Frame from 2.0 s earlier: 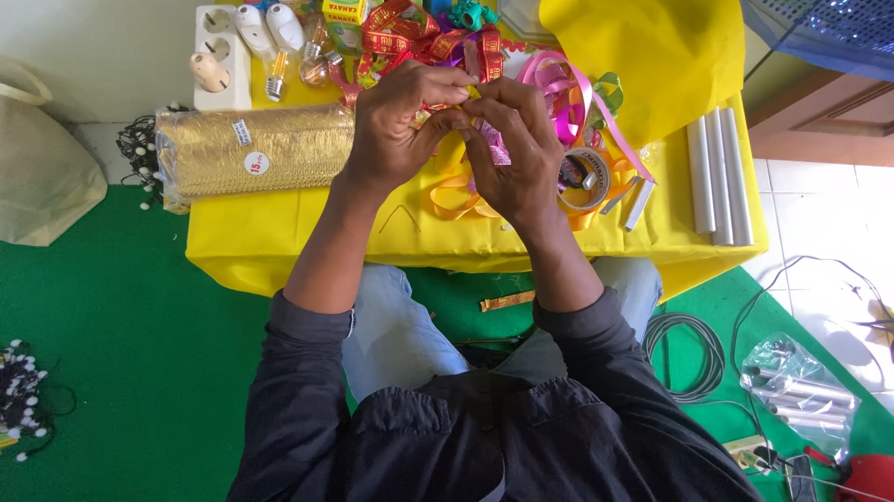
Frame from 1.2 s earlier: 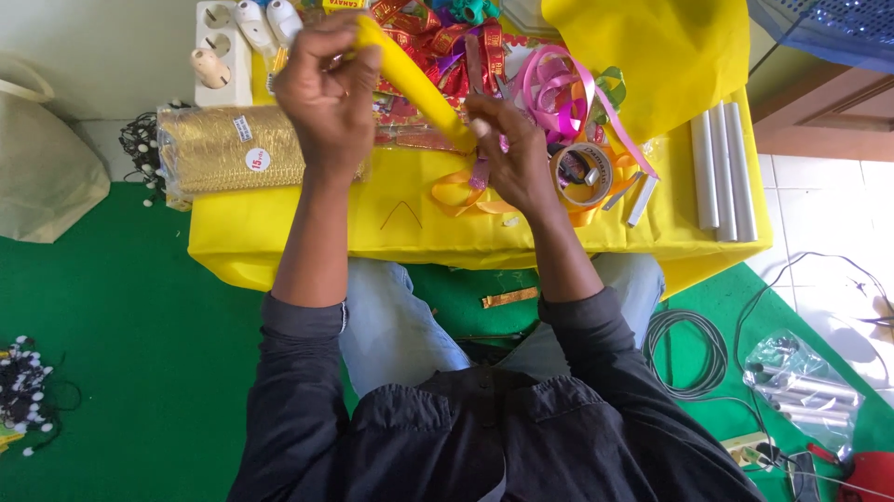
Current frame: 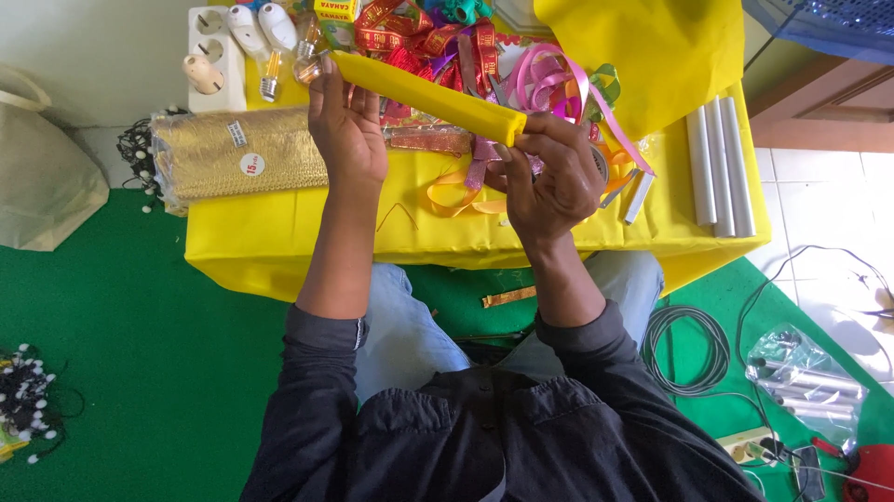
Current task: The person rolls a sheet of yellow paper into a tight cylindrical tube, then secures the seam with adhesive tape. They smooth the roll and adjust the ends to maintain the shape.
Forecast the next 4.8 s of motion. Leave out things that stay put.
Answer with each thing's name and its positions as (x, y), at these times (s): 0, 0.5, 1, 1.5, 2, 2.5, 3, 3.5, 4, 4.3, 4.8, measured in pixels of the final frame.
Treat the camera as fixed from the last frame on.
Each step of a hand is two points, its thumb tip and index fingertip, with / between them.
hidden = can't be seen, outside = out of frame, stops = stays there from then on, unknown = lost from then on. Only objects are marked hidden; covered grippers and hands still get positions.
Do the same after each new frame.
rolled yellow paper tube: (427, 98) (414, 85) (400, 93) (401, 97) (395, 102) (387, 103) (388, 85) (378, 104) (404, 118) (405, 121) (415, 118)
left hand: (331, 70)/(334, 61) (312, 71)/(314, 51) (324, 68)/(285, 35) (314, 77)/(282, 37) (293, 79)/(289, 44) (300, 82)/(295, 29) (388, 84)/(377, 48) (389, 107)/(373, 83) (405, 115)/(395, 86) (408, 117)/(401, 91) (421, 126)/(420, 95)
right hand: (507, 136)/(521, 140) (517, 123)/(550, 95) (484, 157)/(498, 133) (493, 156)/(509, 128) (485, 159)/(500, 134) (462, 172)/(475, 150) (469, 150)/(476, 130) (531, 115)/(532, 110) (506, 218)/(509, 214) (501, 233)/(509, 219) (512, 209)/(516, 210)

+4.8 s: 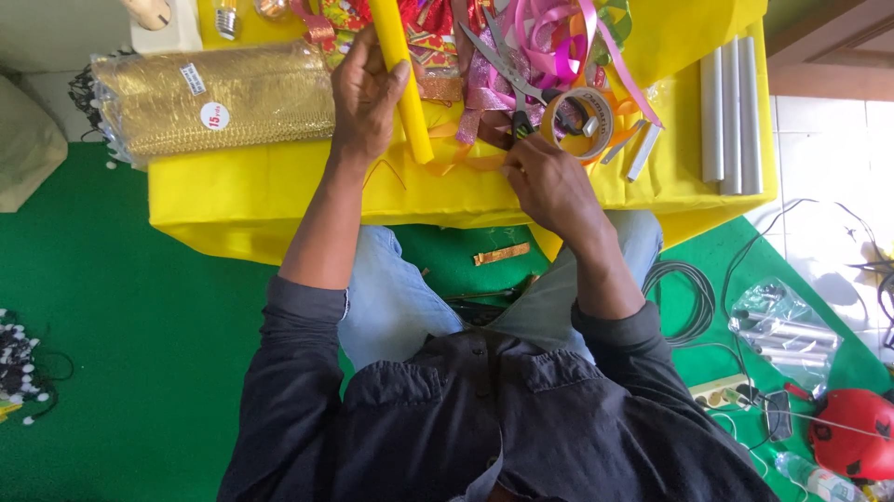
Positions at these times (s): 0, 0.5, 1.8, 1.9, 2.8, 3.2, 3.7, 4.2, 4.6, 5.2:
rolled yellow paper tube: (398, 59) (404, 63) (415, 55) (414, 55) outside outside outside outside outside outside
small piece of tape: (508, 167) (466, 46) (448, 26) (446, 31) outside outside outside outside outside outside
left hand: (406, 68)/(403, 30) (409, 71)/(411, 37) (419, 81)/(427, 43) (416, 80)/(424, 43) outside (410, 1)/outside (419, 8)/outside outside outside (444, 1)/outside
right hand: (508, 165)/(512, 167) (474, 46)/(475, 64) (451, 28)/(450, 35) (452, 30)/(449, 37) outside outside outside outside outside outside

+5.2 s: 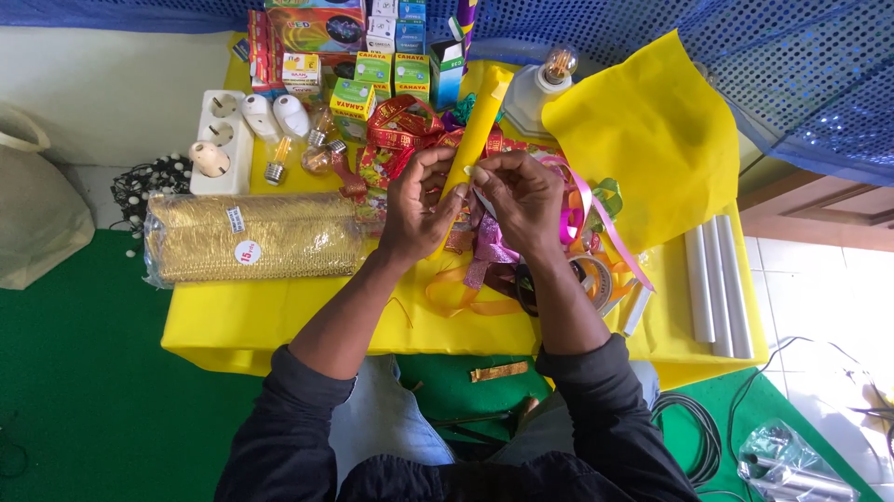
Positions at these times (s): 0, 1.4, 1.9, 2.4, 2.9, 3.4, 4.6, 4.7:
rolled yellow paper tube: (468, 156) (418, 134) (405, 143) (418, 125) (367, 95) (369, 89) (404, 101) (407, 99)
small piece of tape: (469, 170) (426, 144) (410, 150) (422, 132) (367, 88) (367, 77) (405, 85) (407, 86)
left hand: (464, 190)/(454, 155) (437, 167)/(431, 141) (410, 152)/(418, 135) (437, 163)/(444, 143) (386, 143)/(396, 125) (380, 141)/(387, 115) (414, 154)/(414, 120) (416, 155)/(414, 121)
right hand: (474, 171)/(480, 161) (442, 199)/(448, 172) (440, 203)/(440, 176) (446, 199)/(450, 162) (510, 153)/(490, 138) (528, 154)/(494, 147) (499, 271)/(490, 260) (475, 286)/(472, 279)

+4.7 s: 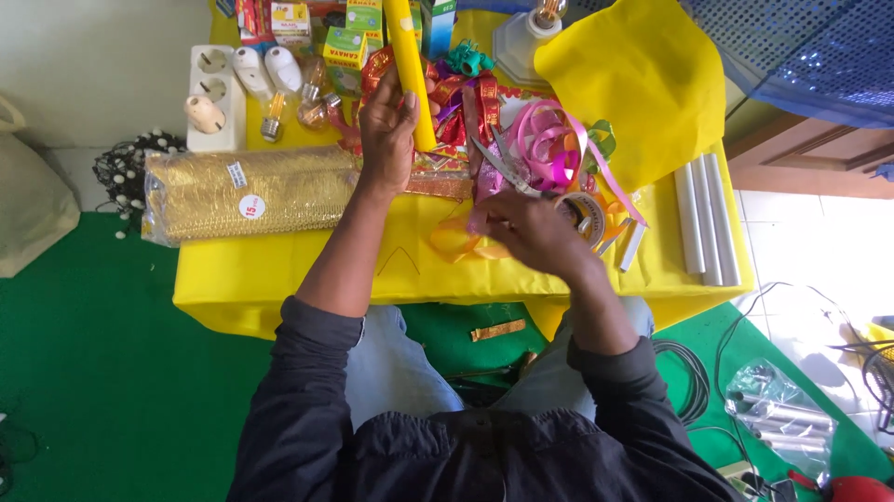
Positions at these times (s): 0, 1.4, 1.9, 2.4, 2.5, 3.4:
rolled yellow paper tube: (405, 38) (386, 40) (412, 53) (401, 48) (405, 51) (442, 69)
roll of yellow adhesive tape: (576, 220) (487, 68) (472, 96) (451, 79) (450, 78) (465, 82)
small piece of tape: (405, 24) (390, 34) (419, 69) (415, 90) (416, 91) hidden
left hand: (417, 95)/(412, 61) (413, 97)/(407, 64) (462, 125)/(451, 105) (450, 117)/(438, 106) (452, 116)/(439, 105) (460, 121)/(450, 114)
right hand: (480, 223)/(476, 219) (516, 56)/(517, 32) (494, 94)/(481, 75) (469, 89)/(473, 69) (466, 93)/(470, 68) (479, 91)/(481, 97)

